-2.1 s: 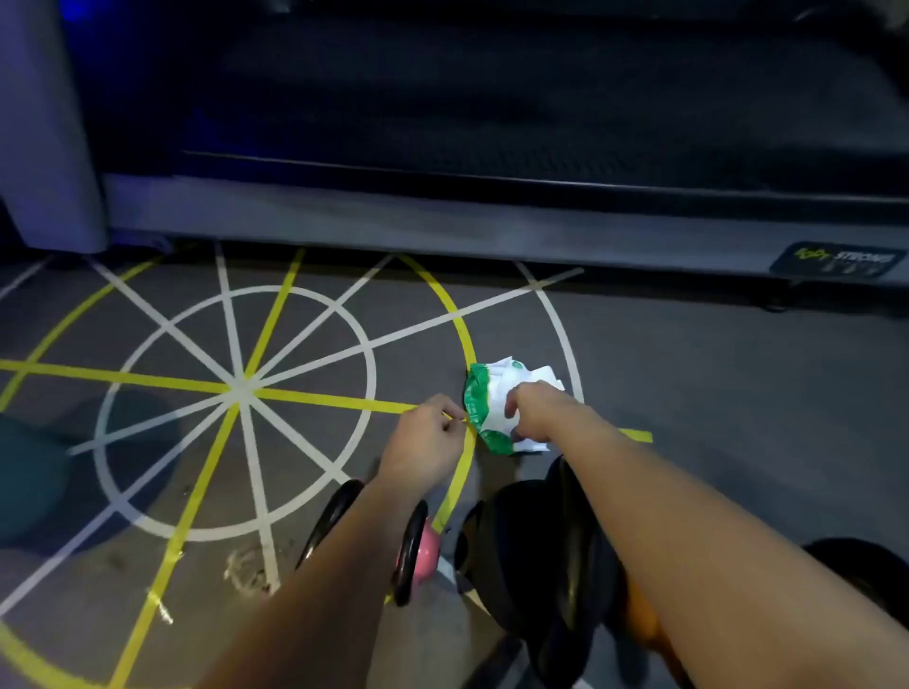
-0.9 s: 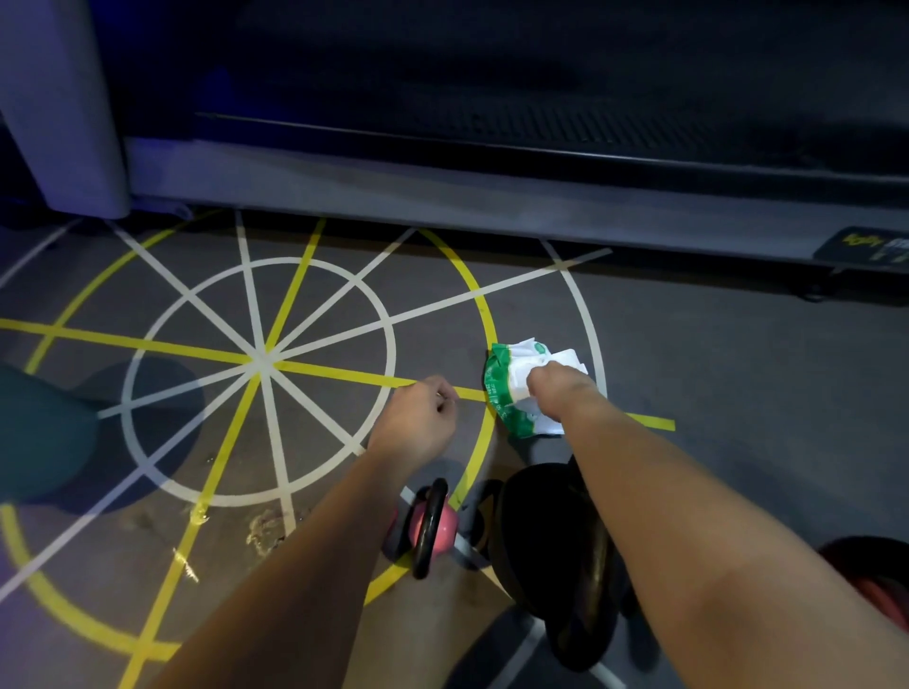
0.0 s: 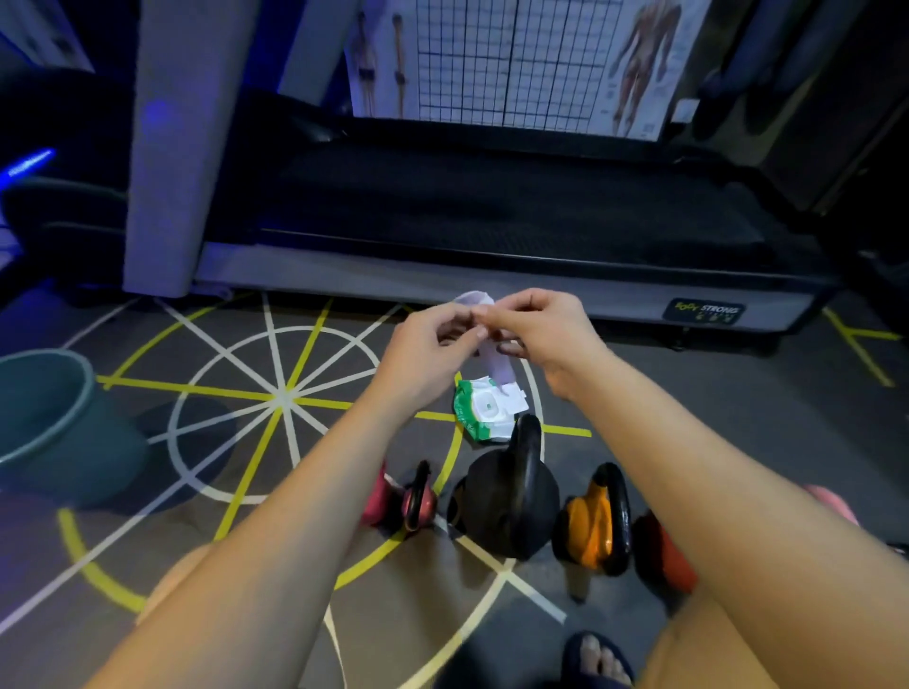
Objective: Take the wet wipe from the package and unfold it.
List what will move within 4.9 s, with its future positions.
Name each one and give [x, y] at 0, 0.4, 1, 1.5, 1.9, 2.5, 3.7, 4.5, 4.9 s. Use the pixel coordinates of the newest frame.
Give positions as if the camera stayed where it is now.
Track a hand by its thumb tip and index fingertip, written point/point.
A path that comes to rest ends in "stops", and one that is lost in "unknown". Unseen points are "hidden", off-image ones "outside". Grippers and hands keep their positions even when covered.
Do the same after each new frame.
white wet wipe: [486, 334] [484, 378] [472, 327] [431, 326] [408, 342] [433, 346] [329, 361] [333, 368] [332, 410]
left hand: [480, 332]/[486, 323] [483, 351]/[500, 352] [459, 280]/[430, 296] [404, 224]/[402, 217] [388, 251]/[393, 244] [382, 251]/[376, 251] [266, 312]/[287, 326] [281, 327]/[292, 327] [310, 380]/[301, 359]
right hand: [471, 315]/[490, 317] [496, 341]/[485, 341] [523, 271]/[500, 288] [430, 318]/[424, 344] [428, 316]/[422, 319] [469, 299]/[447, 325] [395, 432]/[362, 395] [362, 343]/[363, 324] [324, 386]/[351, 344]

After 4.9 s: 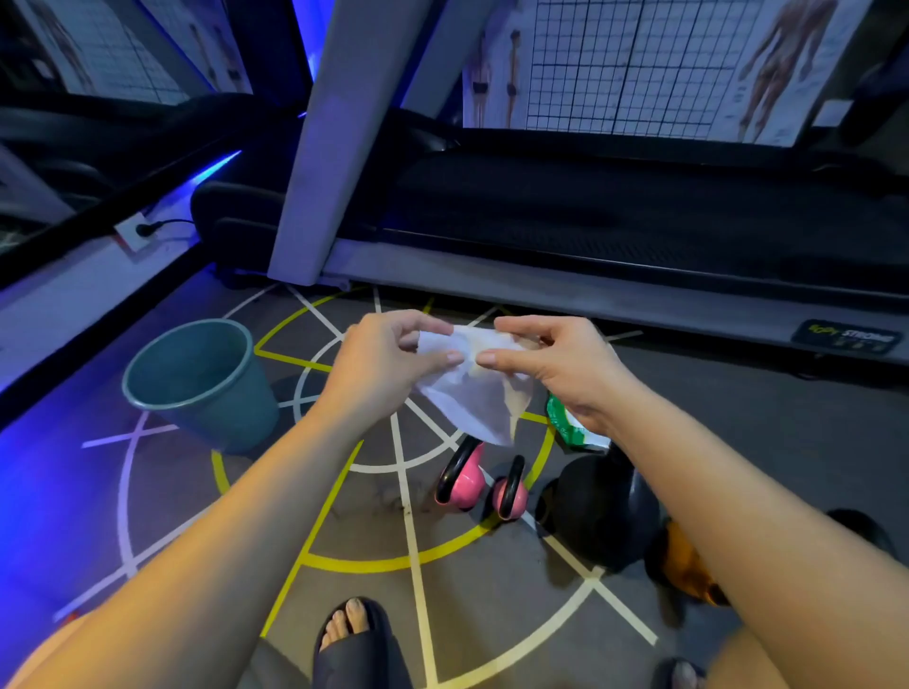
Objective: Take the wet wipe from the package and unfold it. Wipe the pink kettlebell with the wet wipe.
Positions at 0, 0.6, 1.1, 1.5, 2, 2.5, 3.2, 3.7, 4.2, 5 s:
white wet wipe: [477, 384] [474, 346] [446, 343] [430, 358] [466, 359] [494, 398] [532, 388] [546, 403] [526, 402] [561, 312]
pink 4 kg kettlebell with black handle: [462, 476] [462, 476] [462, 476] [462, 476] [462, 476] [462, 476] [462, 476] [462, 476] [472, 484] [484, 339]
left hand: [463, 354]/[455, 336] [446, 310]/[423, 334] [444, 354]/[456, 350] [426, 327]/[450, 345] [449, 360]/[445, 361] [466, 396]/[448, 389] [476, 410]/[451, 396] [468, 455]/[453, 461] [487, 473]/[468, 483] [493, 314]/[454, 321]
right hand: [479, 360]/[493, 329] [510, 316]/[526, 343] [454, 351]/[451, 344] [475, 379]/[443, 359] [478, 354]/[486, 365] [514, 394]/[503, 388] [539, 374]/[532, 381] [554, 394]/[553, 405] [538, 396]/[530, 403] [571, 308]/[554, 314]

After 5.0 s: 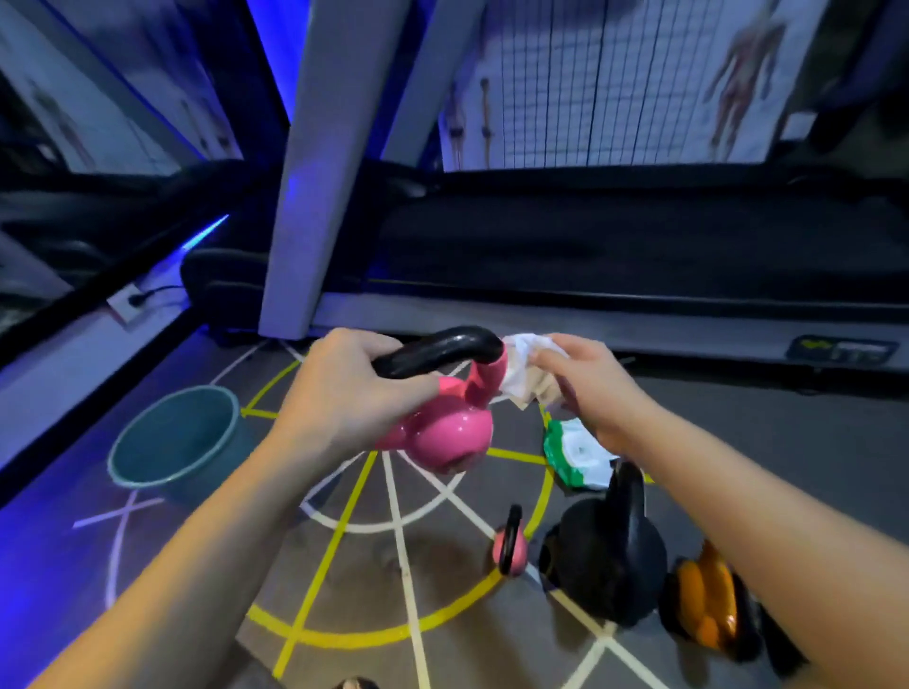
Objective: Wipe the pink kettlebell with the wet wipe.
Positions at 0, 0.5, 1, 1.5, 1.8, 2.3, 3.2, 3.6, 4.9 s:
white wet wipe: [527, 368] [503, 375] [508, 381] [491, 402] [447, 432] [442, 426] [502, 417] [526, 430] [502, 446]
pink 4 kg kettlebell with black handle: [445, 409] [444, 415] [448, 445] [426, 477] [370, 471] [370, 466] [444, 454] [473, 458] [445, 470]
left hand: [443, 391]/[408, 398] [431, 391]/[405, 412] [437, 425]/[415, 441] [421, 445]/[391, 468] [358, 453]/[324, 470] [357, 443]/[326, 462] [440, 425]/[415, 445] [463, 432]/[441, 456] [439, 440]/[418, 460]
right hand: [537, 363]/[521, 371] [515, 383]/[471, 377] [511, 391]/[473, 349] [499, 400]/[459, 385] [447, 413]/[419, 407] [451, 404]/[421, 373] [512, 415]/[478, 401] [531, 425]/[512, 411] [509, 457]/[475, 462]

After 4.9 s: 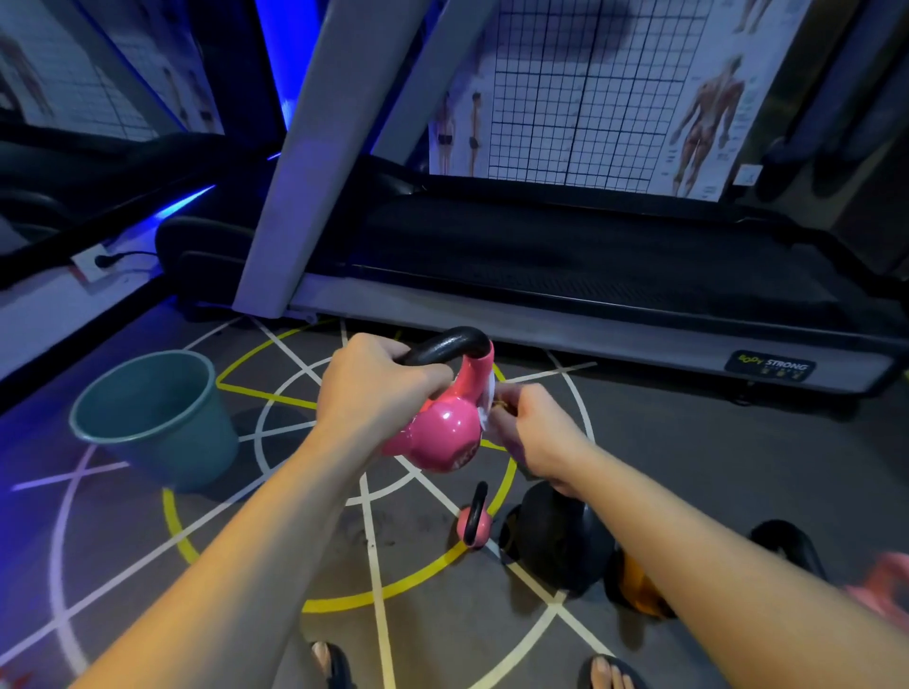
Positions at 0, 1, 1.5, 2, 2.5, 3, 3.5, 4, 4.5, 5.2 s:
white wet wipe: [489, 401] [492, 399] [488, 402] [481, 386] [479, 422] [469, 362] [487, 359] [469, 366] [426, 367] [464, 375]
pink 4 kg kettlebell with black handle: [442, 411] [439, 419] [436, 418] [427, 416] [426, 419] [420, 434] [422, 426] [420, 438] [406, 442] [452, 430]
left hand: [441, 380]/[421, 396] [446, 384]/[429, 401] [446, 386]/[423, 400] [433, 380]/[412, 393] [431, 387]/[412, 400] [432, 397]/[415, 407] [433, 390]/[415, 405] [437, 403]/[416, 417] [432, 397]/[399, 412] [439, 418]/[426, 408]
right hand: [494, 412]/[464, 413] [498, 406]/[477, 399] [495, 400]/[469, 391] [499, 400]/[468, 402] [477, 418]/[460, 403] [487, 368]/[457, 349] [496, 359]/[475, 341] [485, 379]/[457, 354] [459, 400]/[423, 352] [471, 398]/[444, 370]

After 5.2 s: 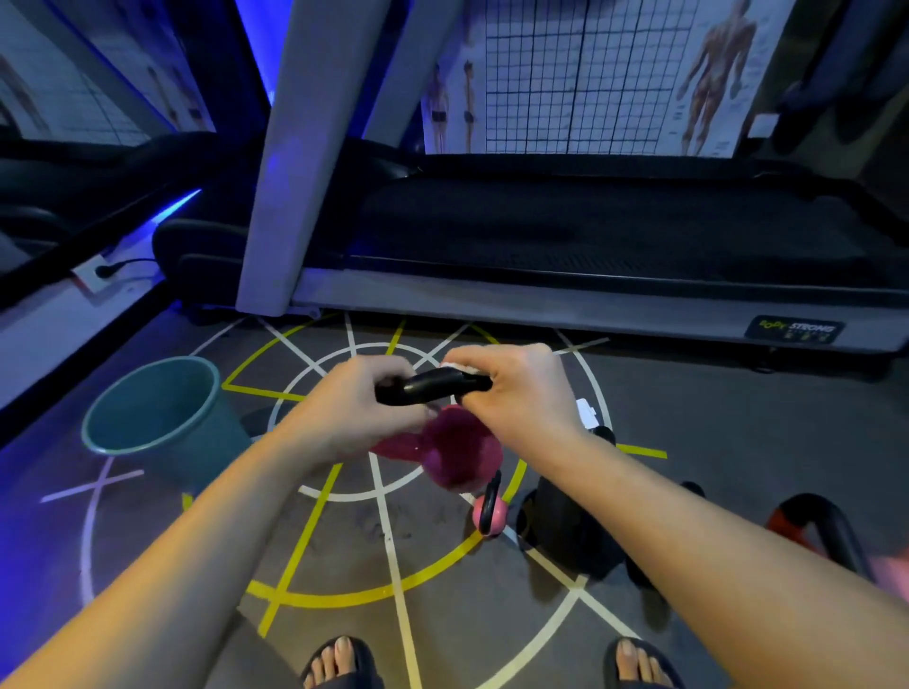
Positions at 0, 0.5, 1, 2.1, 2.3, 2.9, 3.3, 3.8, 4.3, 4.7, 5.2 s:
white wet wipe: [460, 368] [501, 325] [503, 308] [457, 308] [445, 300] [455, 290] [458, 292] [474, 310] [469, 316] [456, 331] [459, 349]
pink 4 kg kettlebell with black handle: [450, 428] [469, 399] [418, 364] [379, 357] [386, 371] [394, 367] [396, 367] [393, 370] [387, 374] [398, 384] [413, 392]
left hand: [436, 416]/[421, 406] [426, 384]/[430, 381] [386, 331]/[390, 311] [349, 328]/[356, 288] [364, 342]/[382, 300] [377, 337]/[398, 290] [377, 335]/[399, 292] [370, 343]/[387, 291] [366, 343]/[381, 294] [380, 348]/[403, 292] [392, 366]/[416, 294]
right hand: [469, 392]/[438, 364] [499, 356]/[470, 316] [485, 338]/[469, 295] [460, 344]/[456, 270] [475, 335]/[451, 263] [460, 326]/[459, 260] [469, 321]/[464, 264] [480, 332]/[477, 280] [476, 334]/[473, 286] [471, 363]/[461, 289] [480, 372]/[449, 307]

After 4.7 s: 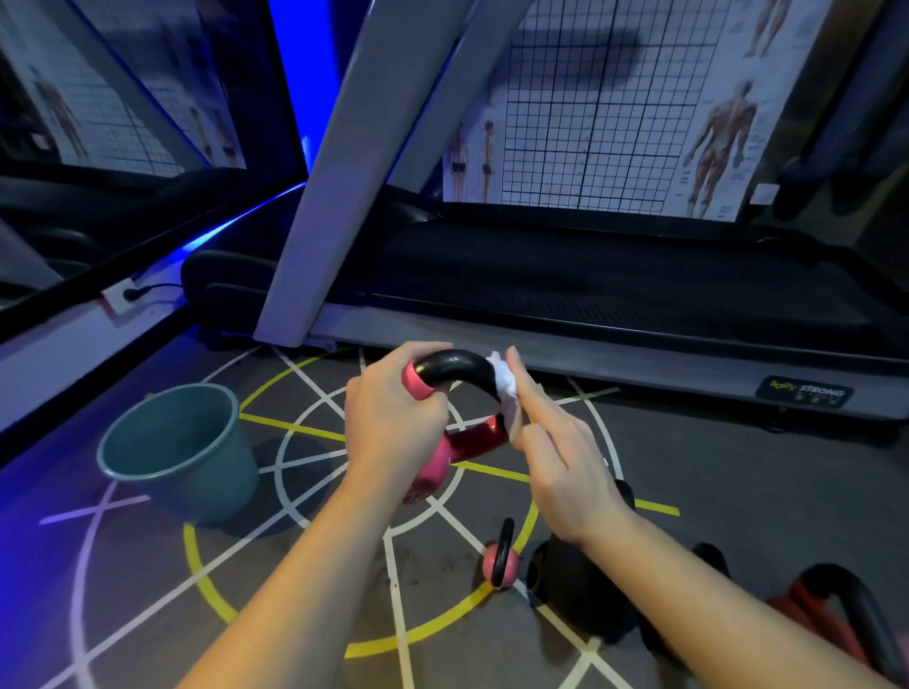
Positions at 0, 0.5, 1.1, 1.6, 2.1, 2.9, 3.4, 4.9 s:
white wet wipe: [504, 386] [505, 403] [499, 399] [498, 413] [508, 395] [577, 350] [495, 371] [464, 375]
pink 4 kg kettlebell with black handle: [445, 433] [456, 442] [466, 454] [481, 480] [503, 453] [486, 381] [456, 384] [417, 408]
left hand: [428, 397]/[455, 346] [438, 415]/[464, 347] [456, 413]/[465, 347] [497, 426]/[497, 369] [511, 423]/[494, 346] [517, 385]/[456, 343] [505, 396]/[447, 335] [465, 423]/[407, 363]
right hand: [519, 419]/[509, 346] [526, 427]/[497, 362] [512, 417]/[517, 355] [512, 428]/[491, 396] [524, 417]/[512, 407] [581, 374]/[569, 328] [500, 421]/[500, 341] [471, 430]/[444, 385]

